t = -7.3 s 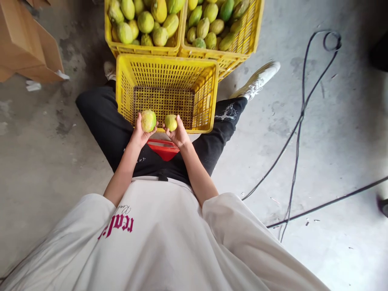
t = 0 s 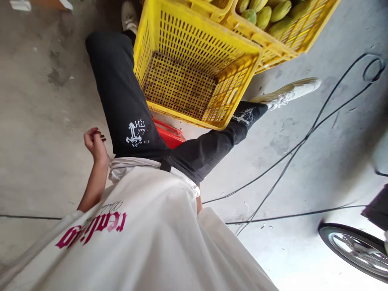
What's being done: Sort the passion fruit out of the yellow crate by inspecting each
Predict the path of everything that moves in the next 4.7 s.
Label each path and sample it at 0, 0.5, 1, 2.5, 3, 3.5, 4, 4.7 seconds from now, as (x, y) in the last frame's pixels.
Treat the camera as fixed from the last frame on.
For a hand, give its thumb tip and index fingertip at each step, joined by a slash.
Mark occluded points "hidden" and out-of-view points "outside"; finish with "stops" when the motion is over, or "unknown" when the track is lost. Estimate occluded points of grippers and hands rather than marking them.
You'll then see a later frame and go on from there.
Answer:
clear plastic water bottle: hidden (254, 172) (194, 164) hidden hidden hidden (204, 125) (200, 125)
white bottle cap: hidden (277, 204) (226, 185) hidden hidden hidden (310, 133) hidden
left hand: (106, 120)/(109, 120) (215, 183)/(240, 158) (189, 169)/(195, 149) unknown

